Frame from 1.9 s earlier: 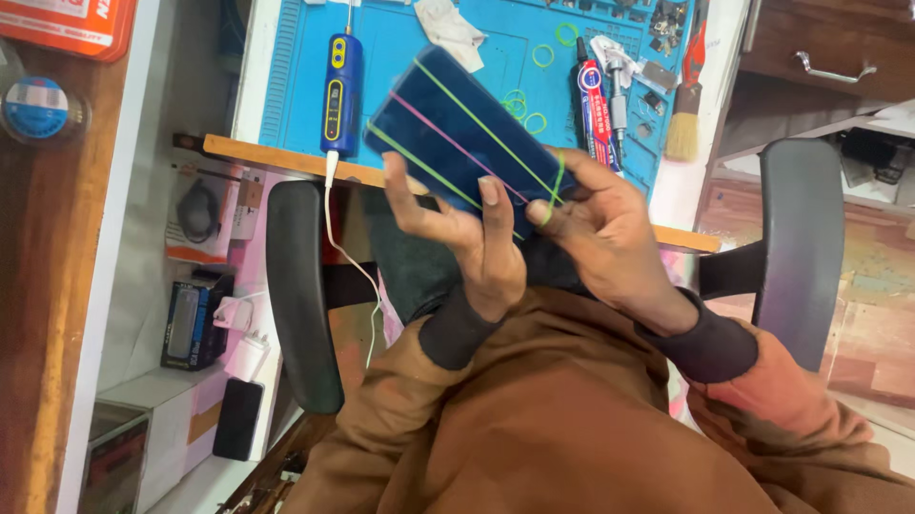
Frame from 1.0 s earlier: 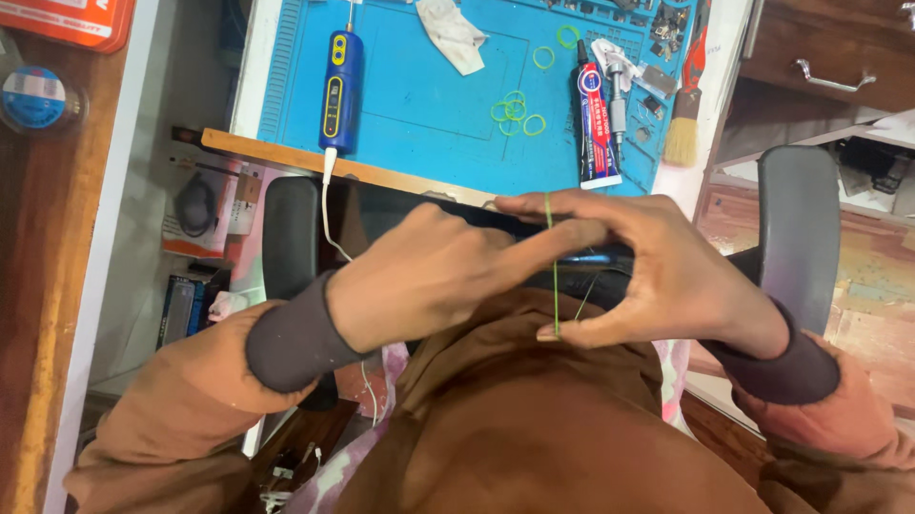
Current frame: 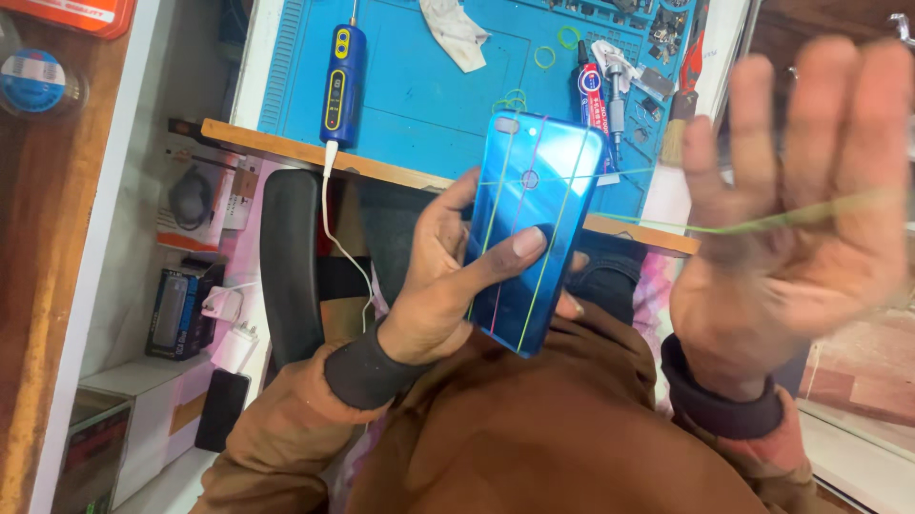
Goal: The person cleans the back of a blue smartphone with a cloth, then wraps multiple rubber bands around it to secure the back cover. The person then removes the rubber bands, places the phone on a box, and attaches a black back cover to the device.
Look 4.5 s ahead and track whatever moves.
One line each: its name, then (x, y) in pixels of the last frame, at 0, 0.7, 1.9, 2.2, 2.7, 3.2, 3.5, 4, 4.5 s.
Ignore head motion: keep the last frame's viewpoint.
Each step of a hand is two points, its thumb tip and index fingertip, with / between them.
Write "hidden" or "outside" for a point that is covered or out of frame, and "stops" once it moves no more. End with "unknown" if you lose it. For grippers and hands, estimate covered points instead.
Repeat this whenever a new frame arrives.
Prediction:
blue smartphone: (529, 231) (505, 252) (487, 247) (486, 243) (462, 243) (483, 257) (522, 300) (534, 281) (534, 266)
green rubber band: (686, 221) (559, 237) (515, 202) (510, 197) (472, 212) (489, 221) (539, 274) (545, 254) (543, 235)
red and blue glue tube: (593, 107) (593, 107) (593, 107) (593, 107) (593, 107) (570, 110) (580, 94) stops
left hand: (532, 242)/(541, 176) (493, 265)/(525, 222) (495, 242)/(521, 204) (502, 246)/(513, 192) (500, 263)/(490, 205) (508, 284)/(504, 215) (531, 335)/(537, 220) (537, 322)/(519, 182) (548, 296)/(516, 175)
right hand: (719, 203)/(869, 112) (544, 267)/(525, 176) (559, 214)/(556, 149) (542, 225)/(546, 142) (518, 231)/(499, 172) (586, 40)/(577, 25) (573, 26)/(580, 18) (540, 103)/(546, 91) (534, 97)/(533, 85)

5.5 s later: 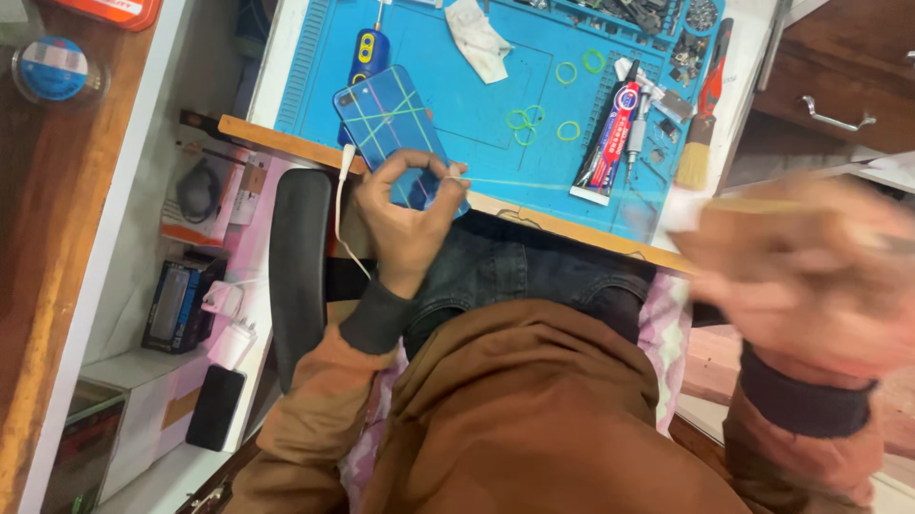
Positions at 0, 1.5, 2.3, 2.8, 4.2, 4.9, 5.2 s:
blue smartphone: (397, 138) (578, 260) (526, 228) (521, 206) (531, 266) (503, 281) (520, 282)
green rubber band: (387, 116) hidden (484, 282) (502, 288) (465, 285) (475, 323) (497, 329)
green rubber band: (572, 188) (587, 272) (581, 291) (610, 295) (538, 264) (506, 279) (522, 283)
left hand: (460, 171)/(451, 178) (556, 312)/(612, 236) (478, 186)/(513, 196) (478, 195)/(473, 201) (532, 265)/(513, 259) (494, 262)/(516, 231) (516, 276)/(528, 234)
right hand: (718, 211)/(646, 211) (574, 318)/(571, 229) (625, 420)/(589, 391) (633, 301)/(766, 154) (557, 257)/(555, 246) (568, 166)/(569, 145) (530, 133)/(528, 115)

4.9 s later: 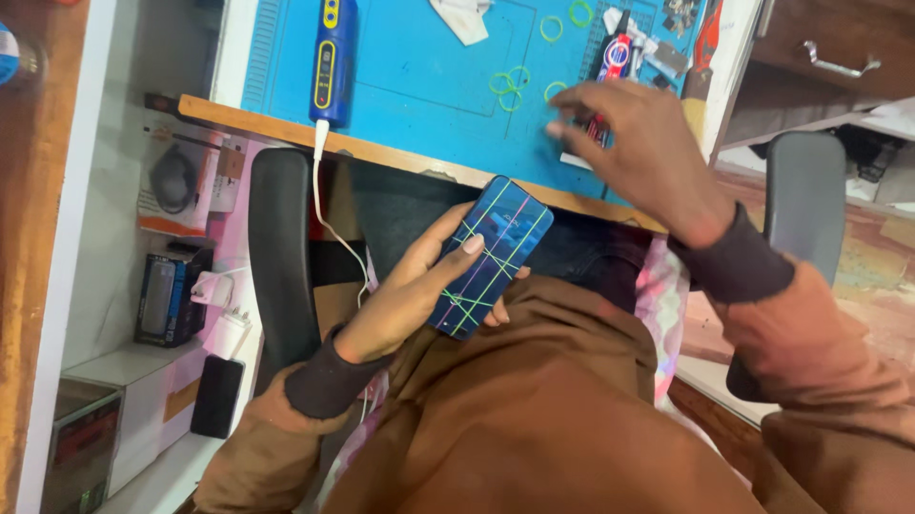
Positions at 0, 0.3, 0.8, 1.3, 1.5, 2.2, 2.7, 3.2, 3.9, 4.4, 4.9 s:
blue smartphone: (490, 257) (508, 257) (474, 232) (477, 177) (428, 166) (487, 263) (523, 278) (506, 239) (535, 268) (506, 261) (490, 254)
green rubber band: (463, 303) (486, 307) (467, 283) (459, 247) (435, 229) (458, 284) (476, 328) (492, 308) (481, 311) (473, 313) (449, 303)
green rubber band: (493, 256) (511, 258) (465, 221) (477, 183) (429, 169) (483, 263) (520, 281) (511, 244) (512, 257) (513, 266) (496, 259)
green rubber band: (502, 84) (498, 80) (584, 31) (525, 226) (525, 247) (626, 230) (562, 266) (609, 240) (580, 249) (549, 235) (525, 217)
left hand: (478, 238)/(502, 203) (502, 252)/(515, 205) (481, 236)/(451, 150) (509, 213)/(505, 214) (472, 205)/(463, 195) (497, 278)/(508, 217) (517, 282)/(538, 242) (471, 222)/(499, 197) (513, 297)/(551, 239) (513, 264)/(512, 196) (487, 239)/(487, 178)
right hand: (553, 129)/(554, 106) (512, 95)/(509, 74) (586, 43)/(596, 45) (535, 225)/(533, 227) (593, 286)/(560, 283) (606, 287)/(606, 160) (587, 324)/(558, 276) (827, 293)/(808, 171) (561, 285)/(519, 197) (581, 237)/(556, 211) (584, 248)/(560, 183)

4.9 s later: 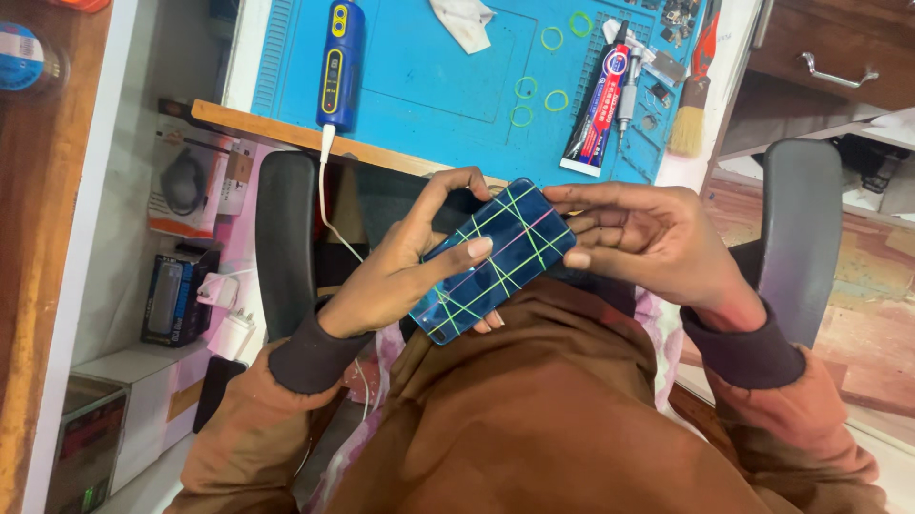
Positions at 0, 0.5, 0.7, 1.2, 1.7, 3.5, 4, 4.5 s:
blue smartphone: (490, 260) (497, 230) (497, 231) (502, 230) (503, 229) hidden hidden hidden
green rubber band: (449, 306) (464, 276) (466, 277) (469, 276) (466, 277) hidden hidden hidden
green rubber band: (496, 264) (501, 226) (501, 226) (502, 227) (500, 229) hidden hidden hidden
green rubber band: (525, 224) (525, 187) (524, 187) (531, 187) (535, 191) hidden hidden hidden
left hand: (488, 245)/(489, 187) (463, 185)/(460, 194) (470, 185)/(463, 196) (465, 192)/(461, 208) (470, 183)/(475, 191) (510, 56)/(470, 80) (486, 23)/(469, 52) outside/(469, 13)
right hand: (581, 257)/(559, 194) (538, 258)/(553, 160) (542, 255)/(555, 160) (540, 261)/(559, 163) (540, 264)/(565, 164) unknown

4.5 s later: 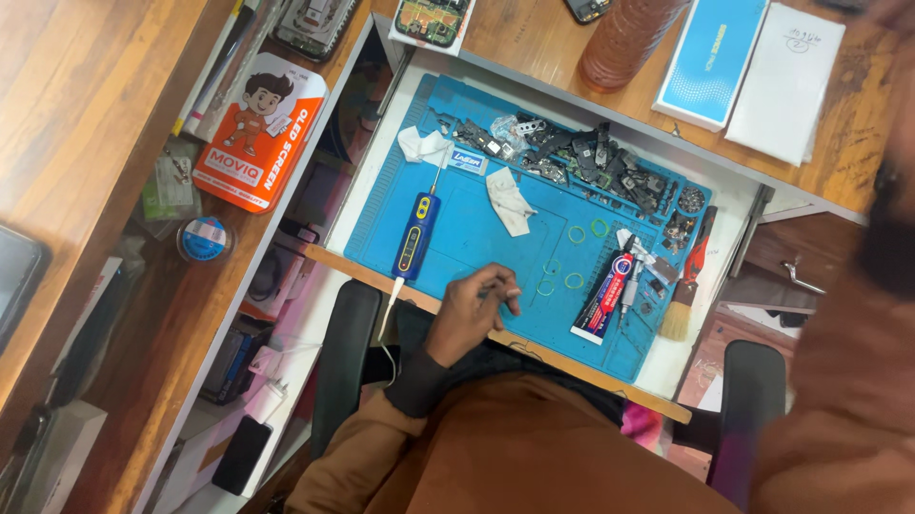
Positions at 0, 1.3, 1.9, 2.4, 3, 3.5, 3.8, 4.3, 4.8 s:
opened phone with exposed battery: (430, 19) (423, 27) (507, 297) (513, 357) (521, 278) (547, 256) (527, 251) (532, 261) (544, 270)
white and orange Moviq box: (426, 41) (425, 44) (481, 309) (488, 431) (516, 277) (491, 237) stops
green rubber band: hidden hidden hidden hidden hidden hidden hidden (541, 247) (566, 255)
left hand: (519, 284)/(517, 287) (417, 39)/(415, 24) (429, 260)/(457, 243) (452, 291)/(478, 293) (493, 221)/(500, 229) (499, 225)/(499, 209) (496, 232)/(524, 202) (560, 293)/(529, 213) (561, 292)/(553, 221)
right hand: outside/(810, 4) (605, 284)/(654, 243) (597, 268)/(555, 254) (544, 395)/(566, 334) (515, 323)/(553, 264) (526, 295)/(575, 241) (518, 298)/(553, 244) (548, 254)/(554, 243) (571, 265)/(577, 270)

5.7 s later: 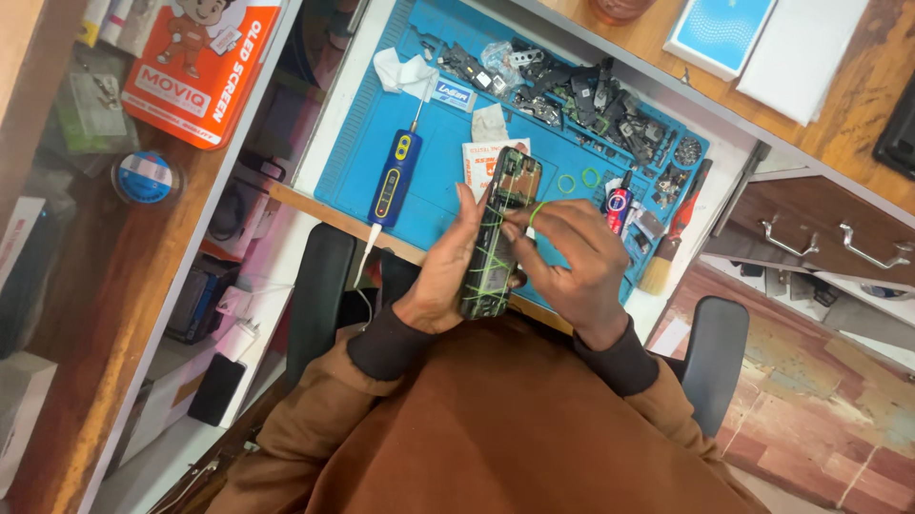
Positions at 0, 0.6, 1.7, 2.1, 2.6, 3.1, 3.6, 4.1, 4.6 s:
opened phone with exposed battery: (499, 233) (497, 211) (496, 247) (489, 249) (477, 203) (437, 175) (469, 188) (459, 179) (436, 161)
green rubber band: (506, 210) (516, 199) (556, 220) (664, 168) hidden hidden hidden hidden hidden
green rubber band: (485, 296) hidden (455, 312) (460, 308) (471, 270) (452, 240) (477, 247) (495, 234) (496, 259)
left hand: (461, 186)/(526, 186) (516, 219)/(511, 151) (463, 217)/(534, 172) (456, 196)/(530, 193) (488, 186)/(477, 139) (439, 159)/(439, 118) (464, 160)/(468, 125) (472, 154)/(452, 105) (458, 137)/(366, 78)
right hand: (518, 226)/(524, 212) (513, 230)/(525, 213) (626, 211)/(627, 250) (621, 200)/(616, 187) (493, 248)/(505, 227) (510, 216)/(515, 189) (495, 228)/(504, 202) (484, 264)/(511, 251) (472, 266)/(492, 277)

